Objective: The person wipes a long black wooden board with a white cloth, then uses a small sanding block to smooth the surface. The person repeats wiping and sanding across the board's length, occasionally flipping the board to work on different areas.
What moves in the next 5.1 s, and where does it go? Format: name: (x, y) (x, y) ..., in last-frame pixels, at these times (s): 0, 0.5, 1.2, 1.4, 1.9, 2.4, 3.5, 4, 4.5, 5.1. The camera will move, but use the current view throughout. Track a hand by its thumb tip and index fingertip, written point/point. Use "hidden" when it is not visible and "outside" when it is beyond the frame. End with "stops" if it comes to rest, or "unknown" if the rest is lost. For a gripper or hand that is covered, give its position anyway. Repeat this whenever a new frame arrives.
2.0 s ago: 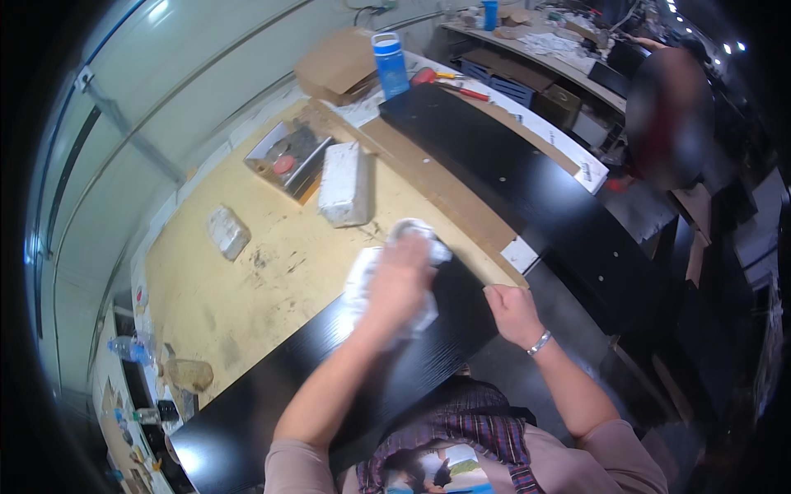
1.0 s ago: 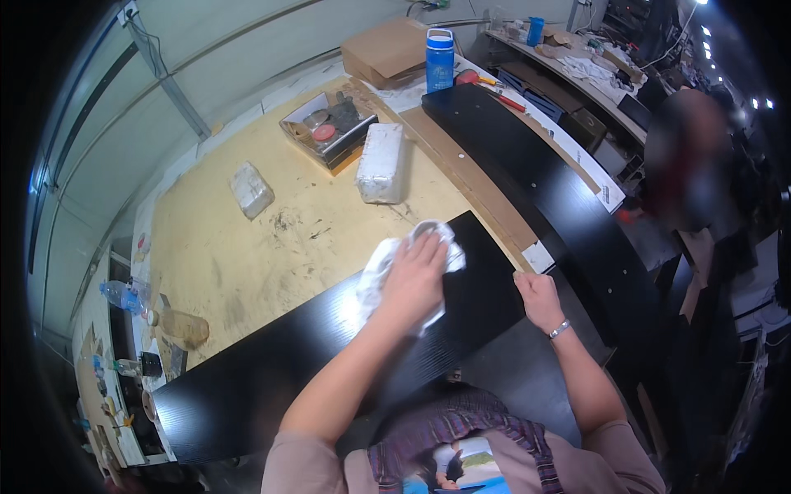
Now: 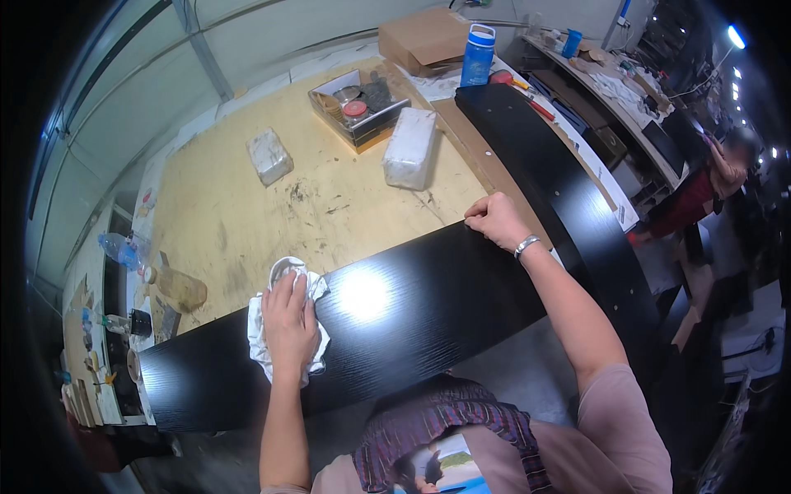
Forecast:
white cloth: (288, 319) (288, 318) (335, 310) (417, 252) (429, 233) (470, 331) (251, 402) (242, 415) (215, 429) (192, 424)
left hand: (307, 304)/(302, 279) (308, 303)/(301, 279) (364, 308)/(379, 278) (447, 252)/(467, 230) (450, 233)/(474, 218) (508, 362)/(532, 344) (271, 401)/(274, 400) (262, 389)/(253, 386) (182, 411)/(179, 402) (168, 412)/(167, 400)
right hand: (467, 222)/(466, 219) (468, 222)/(468, 221) (509, 223)/(513, 246) (502, 221)/(506, 245) (499, 220)/(500, 244) (494, 219)/(500, 236) (518, 209)/(529, 231) (477, 216)/(476, 205) (209, 398)/(178, 363) (184, 303)/(189, 276)

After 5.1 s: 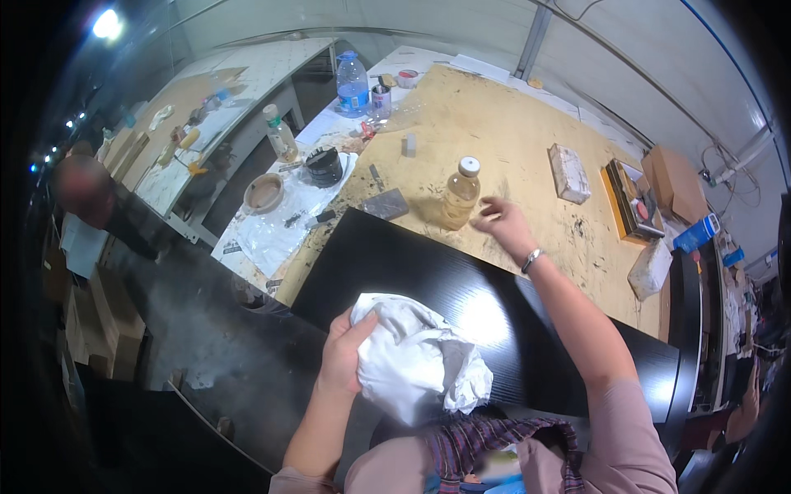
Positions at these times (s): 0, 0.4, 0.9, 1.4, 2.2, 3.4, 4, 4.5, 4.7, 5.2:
white cloth: (418, 358) (415, 347) (426, 333) (428, 336) (459, 354) (462, 316) (310, 352) (353, 356) (355, 343) (544, 415)
white-capped bottle of yellowish liquid: (460, 196) (457, 198) (475, 227) (477, 221) (477, 204) stops
left hand: (376, 316)/(389, 302) (367, 312)/(384, 297) (385, 281)/(404, 267) (384, 287)/(401, 272) (510, 392)/(524, 358) (523, 332)/(524, 298) (272, 301)/(273, 301) (370, 318)/(360, 295) (382, 320)/(376, 314) (558, 428)/(563, 418)
right hand: (469, 222)/(480, 202) (439, 179)/(450, 175) (429, 272)/(428, 257) (431, 256)/(432, 248) (482, 209)/(495, 191) (571, 288)/(568, 302) stops

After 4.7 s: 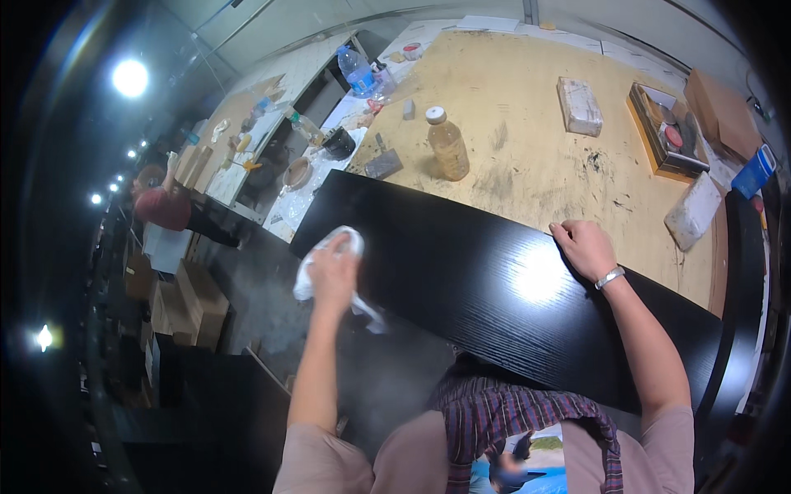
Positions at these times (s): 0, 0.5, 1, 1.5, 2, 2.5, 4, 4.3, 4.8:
white cloth: (334, 274) (507, 367) (478, 376) (456, 393) (436, 392) (466, 394) (693, 393) (691, 438) (675, 434)
long black wooden board: (504, 287) (504, 287) (546, 304) (562, 308) (555, 331) (554, 357) (719, 350) (722, 335) (730, 347)
left hand: (354, 255)/(354, 252) (527, 390)/(533, 377) (470, 354)/(471, 364) (461, 377)/(461, 385) (444, 355)/(455, 341) (463, 343)/(485, 343) (720, 374)/(716, 373) (707, 421)/(705, 411) (705, 410)/(692, 375)
right hand: (554, 224)/(564, 240) (545, 224)/(559, 236) (544, 375)/(550, 330) (532, 373)/(539, 340) (520, 404)/(534, 381) (547, 411)/(557, 408) (742, 369)/(736, 373) (741, 356)/(734, 362) (745, 366)/(742, 371)

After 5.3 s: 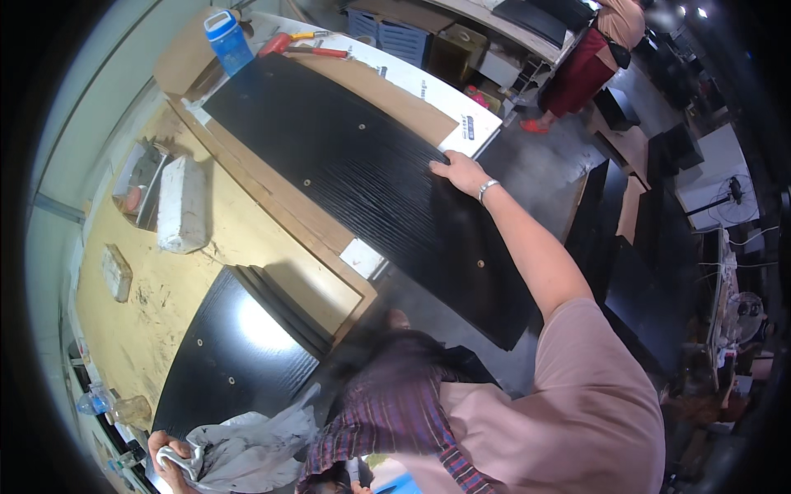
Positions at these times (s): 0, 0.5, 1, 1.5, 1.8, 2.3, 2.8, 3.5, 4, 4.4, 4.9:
white cloth: (241, 451) (238, 426) (213, 343) (511, 303) (490, 282) (436, 329) (361, 334) (194, 477) (179, 387) (172, 425) outside
long black wooden board: (377, 179) (369, 176) (380, 181) (413, 196) (416, 188) (401, 196) (205, 251) stops
left hand: (162, 457)/(156, 431) (155, 408)/(151, 389) (130, 335)/(130, 300) (500, 367)/(516, 360) (457, 238)/(472, 218) (420, 313)/(413, 288) (323, 358)/(322, 310) (208, 492)/(203, 492) (195, 394)/(175, 385) (201, 437)/(184, 427) outside
right hand: (428, 165)/(440, 163) (435, 161)/(445, 169) (452, 158)/(451, 165) (536, 215)/(524, 220) (533, 239)/(527, 236) (538, 243)/(531, 235) (553, 214)/(549, 202) (279, 328)/(257, 310) (270, 347)/(239, 327) (274, 341)/(240, 324) (277, 336)/(243, 319)

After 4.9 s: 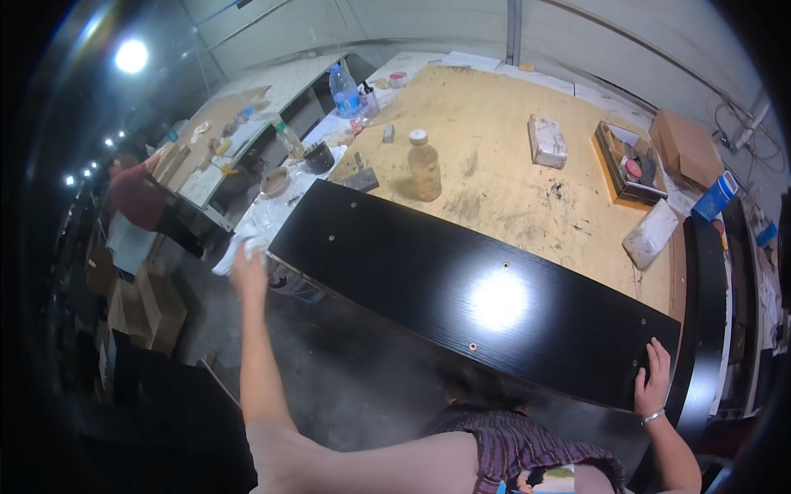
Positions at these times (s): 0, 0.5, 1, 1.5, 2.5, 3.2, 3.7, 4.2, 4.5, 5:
white cloth: (243, 249) (577, 319) (613, 386) (653, 373) (596, 334) (476, 284) (425, 265) (419, 264) (336, 240) (377, 256)
small black and grey sanding block: hidden hidden hidden hidden hidden (298, 192) (321, 201) (308, 190) (360, 218) (440, 171)
left hand: (270, 247)/(258, 239) (562, 360)/(575, 339) (585, 394)/(598, 379) (635, 407)/(659, 386) (591, 349)/(595, 332) (259, 253)/(266, 249) (306, 213)/(305, 206) (301, 203)/(299, 193) (324, 229)/(329, 207) (370, 286)/(376, 261)
right hand: (645, 375)/(651, 347) (645, 374)/(651, 345) (637, 371)/(646, 347) (653, 395)/(646, 395) (602, 370)/(622, 322) (488, 320)/(475, 295) (428, 310)/(420, 274) (410, 306)/(415, 274) (336, 237)/(349, 211) (392, 174)/(404, 157)

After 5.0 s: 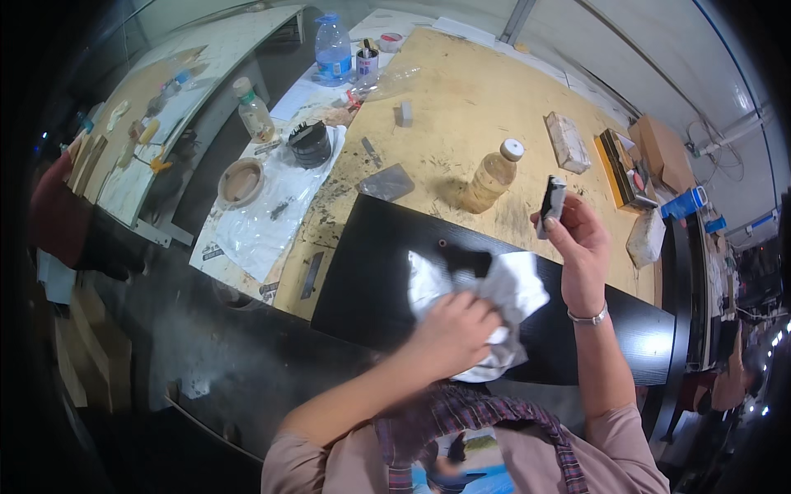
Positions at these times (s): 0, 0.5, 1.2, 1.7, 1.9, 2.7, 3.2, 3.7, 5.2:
white cloth: (484, 309) (224, 362) (242, 349) (249, 343) (259, 331) (420, 249) (440, 242) hidden (293, 219)
small black and grey sanding block: (551, 205) (315, 316) (377, 183) (399, 176) (402, 188) (548, 254) (536, 242) (529, 234) (605, 294)
left hand: (482, 346)/(487, 316) (217, 378)/(201, 358) (235, 361)/(229, 352) (242, 353)/(237, 342) (251, 340)/(243, 325) (422, 283)/(440, 236) (449, 248)/(468, 220) (375, 187)/(371, 162) (282, 216)/(279, 191)
right hand: (543, 223)/(544, 194) (340, 325)/(329, 310) (377, 197)/(366, 196) (395, 184)/(398, 175) (392, 195)/(404, 191) (558, 257)/(559, 262) (553, 255)/(552, 256) (546, 247)/(543, 253) (599, 293)/(599, 301)

